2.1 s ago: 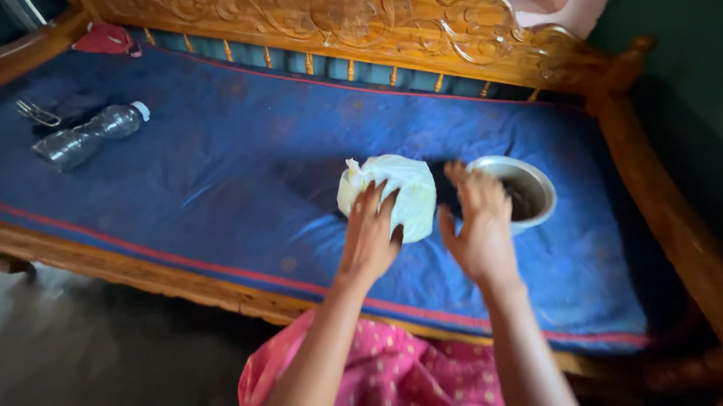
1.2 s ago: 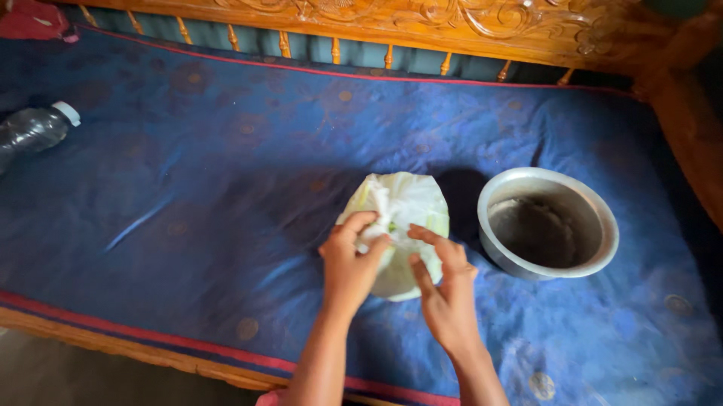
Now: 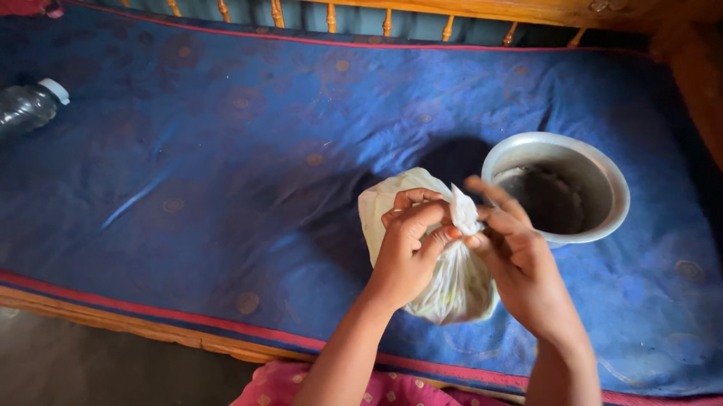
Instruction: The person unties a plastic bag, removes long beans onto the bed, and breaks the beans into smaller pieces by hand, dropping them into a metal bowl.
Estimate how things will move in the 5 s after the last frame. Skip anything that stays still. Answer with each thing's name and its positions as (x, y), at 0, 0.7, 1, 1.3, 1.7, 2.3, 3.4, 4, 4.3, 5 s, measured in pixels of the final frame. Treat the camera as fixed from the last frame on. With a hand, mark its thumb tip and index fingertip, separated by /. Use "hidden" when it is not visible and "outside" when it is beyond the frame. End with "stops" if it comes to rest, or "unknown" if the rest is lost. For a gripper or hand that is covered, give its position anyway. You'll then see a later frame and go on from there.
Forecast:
white plastic bag: (427, 248) (459, 279) (454, 281) (459, 283) (464, 283) (467, 277) (461, 281) stops
left hand: (461, 231)/(468, 220) (442, 209)/(436, 193) (453, 211)/(464, 208) (452, 222)/(456, 217) (458, 239)/(457, 225) (452, 213)/(449, 205) (454, 228)/(450, 219) (447, 236)/(442, 229) (448, 222)/(444, 213) (441, 224)/(444, 217)
right hand: (467, 239)/(457, 223) (463, 226)/(465, 219) (471, 227)/(468, 219) (478, 224)/(475, 218) (485, 227)/(474, 223) (489, 219)/(483, 214) (489, 225)/(476, 220) (483, 226)/(474, 220) stops

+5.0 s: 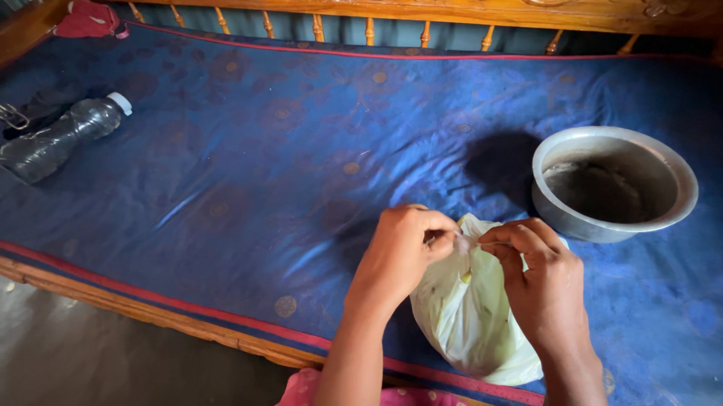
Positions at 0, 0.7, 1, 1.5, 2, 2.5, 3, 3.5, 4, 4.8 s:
white plastic bag: (472, 304) (473, 301) (479, 301) (496, 307) (473, 325) (405, 223) (390, 234) (402, 245) (411, 250) (390, 228)
bunch of long green beans: hidden (499, 241) (500, 251) (487, 272) (430, 289) (402, 209) (367, 215) (364, 213) (386, 225) (373, 185)
left hand: (451, 239)/(455, 230) (490, 264)/(448, 256) (463, 277)/(445, 261) (392, 274)/(402, 282) (340, 174)/(323, 177) (349, 216)/(333, 213) (339, 224)/(327, 179) (322, 229)/(317, 192) (329, 245)/(322, 206) (332, 246)/(314, 218)
right hand: (495, 240)/(490, 236) (535, 219)/(538, 220) (588, 212)/(586, 216) outside/(692, 232) (697, 259)/(663, 239) (500, 236)/(497, 226) (412, 260)/(390, 233) (372, 275)/(376, 245) (425, 275)/(395, 240) (334, 241)/(375, 185)

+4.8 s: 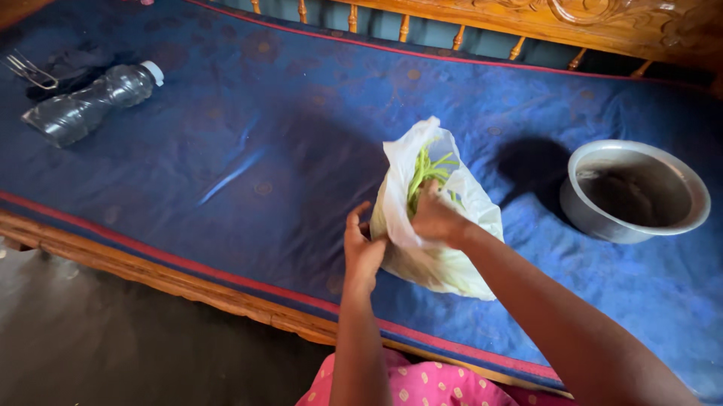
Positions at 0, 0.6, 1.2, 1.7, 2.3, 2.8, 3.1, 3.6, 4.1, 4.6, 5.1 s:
white plastic bag: (435, 220) (407, 202) (325, 198) (347, 203) stops
bunch of long green beans: (432, 178) (474, 148) (597, 139) (508, 241) (508, 241) (516, 240) (519, 233) (578, 238) (578, 238) (578, 238) (546, 226)
single long green bean: hidden hidden hidden (523, 339) (581, 336) (704, 310) (712, 298) outside (533, 206) (490, 201) (488, 202)
short green bean: hidden hidden hidden (603, 304) (603, 304) (603, 304) (603, 304) (603, 304) (603, 304) (559, 309) hidden
left hand: (388, 232)/(368, 205) (344, 224)/(341, 214) (281, 239)/(265, 233) (330, 223)/(326, 204) (454, 246)/(458, 233) (495, 287)/(510, 234) (450, 236)/(468, 222) (432, 217)/(449, 199) (531, 212)/(530, 226) (485, 205)/(481, 209) (479, 212)/(471, 212)
right hand: (393, 227)/(428, 179) (457, 158)/(449, 146) (619, 89)/(604, 85) (545, 208)/(536, 197) (584, 340)/(576, 326) (679, 323)/(691, 312) (689, 307)/(693, 297) (713, 291)/outside (547, 281)/(553, 262) (576, 285)/(574, 271) (545, 259)/(546, 222)

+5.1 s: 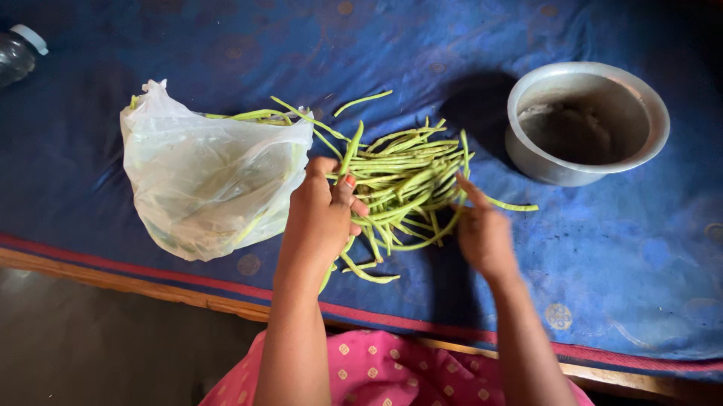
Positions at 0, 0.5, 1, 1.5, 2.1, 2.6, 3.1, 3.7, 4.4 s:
bunch of long green beans: (404, 189) (386, 193) stops
metal bowl: (586, 123) (586, 123) (665, 190) (508, 224) (558, 227) stops
single long green bean: (346, 167) (462, 274) (449, 228) (383, 176) (416, 230) (407, 266) (424, 264) (431, 272) (384, 238)
left hand: (349, 178)/(348, 178) (456, 275)/(453, 279) (450, 231)/(445, 234) (387, 178)/(397, 155) (423, 222)/(424, 215) (438, 254)/(437, 242) (440, 246)/(451, 236) (441, 238)/(443, 220) (393, 231)/(402, 208)
right hand: (468, 218)/(463, 176) (568, 199)/(606, 144) (634, 229)/(667, 221) (548, 277)/(544, 257) (462, 228)/(456, 215) (459, 255)/(458, 249) (474, 255)/(468, 242) (462, 250)/(463, 242) (488, 268)/(487, 265)

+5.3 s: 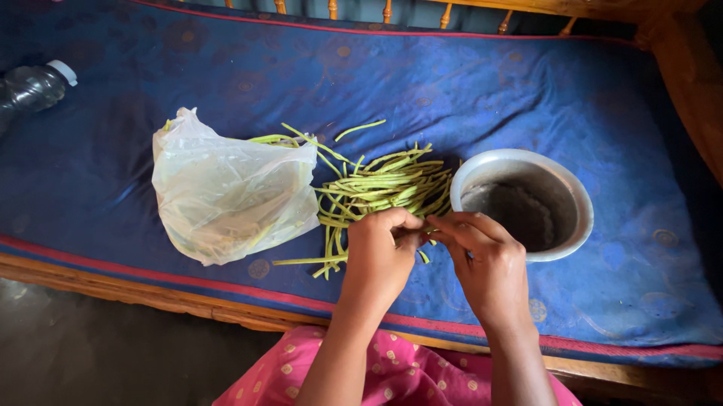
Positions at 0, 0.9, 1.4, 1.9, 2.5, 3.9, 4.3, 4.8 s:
single long green bean: (390, 239) (426, 228) (440, 220) (437, 223) (458, 281) (419, 226) (427, 226) (421, 229)
left hand: (419, 230)/(422, 225) (438, 222)/(441, 214) (451, 217)/(454, 212) (446, 214)/(445, 211) (439, 216)/(442, 217) (435, 226)/(428, 192) (439, 228)/(437, 207) (444, 223)/(442, 217)
right hand: (440, 232)/(435, 214) (467, 228)/(457, 214) (462, 217)/(465, 209) (467, 220)/(462, 205) (455, 226)/(461, 221) (459, 224)/(456, 201) (461, 228)/(452, 211) (462, 227)/(457, 207)

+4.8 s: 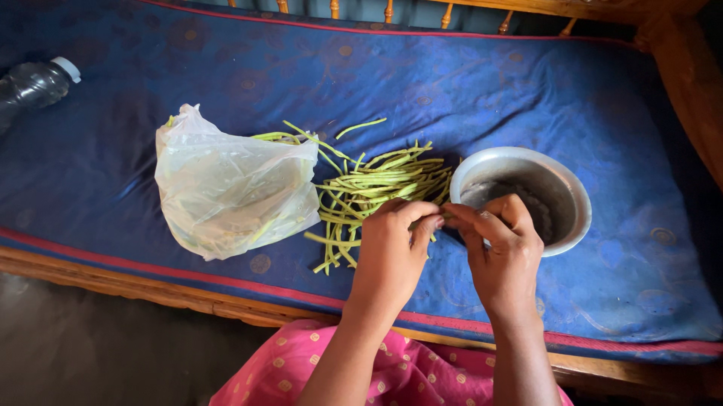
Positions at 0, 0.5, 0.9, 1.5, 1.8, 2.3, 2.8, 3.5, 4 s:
single long green bean: (418, 222) (425, 220) (437, 219) (439, 212) (428, 210) (407, 287) (390, 202) (427, 217) (433, 222)
left hand: (440, 216)/(439, 210) (439, 215)/(438, 210) (443, 218)/(445, 213) (436, 209)/(443, 209) (425, 204)/(432, 206) (440, 215)/(441, 219) (397, 190)/(405, 189) (440, 220)/(431, 204) (440, 224)/(437, 217)
right hand: (459, 220)/(454, 200) (457, 222)/(456, 204) (463, 217)/(463, 207) (466, 210)/(451, 205) (453, 212)/(442, 207) (448, 216)/(456, 212) (454, 220)/(459, 218) (454, 223)/(449, 202) (453, 222)/(450, 208)

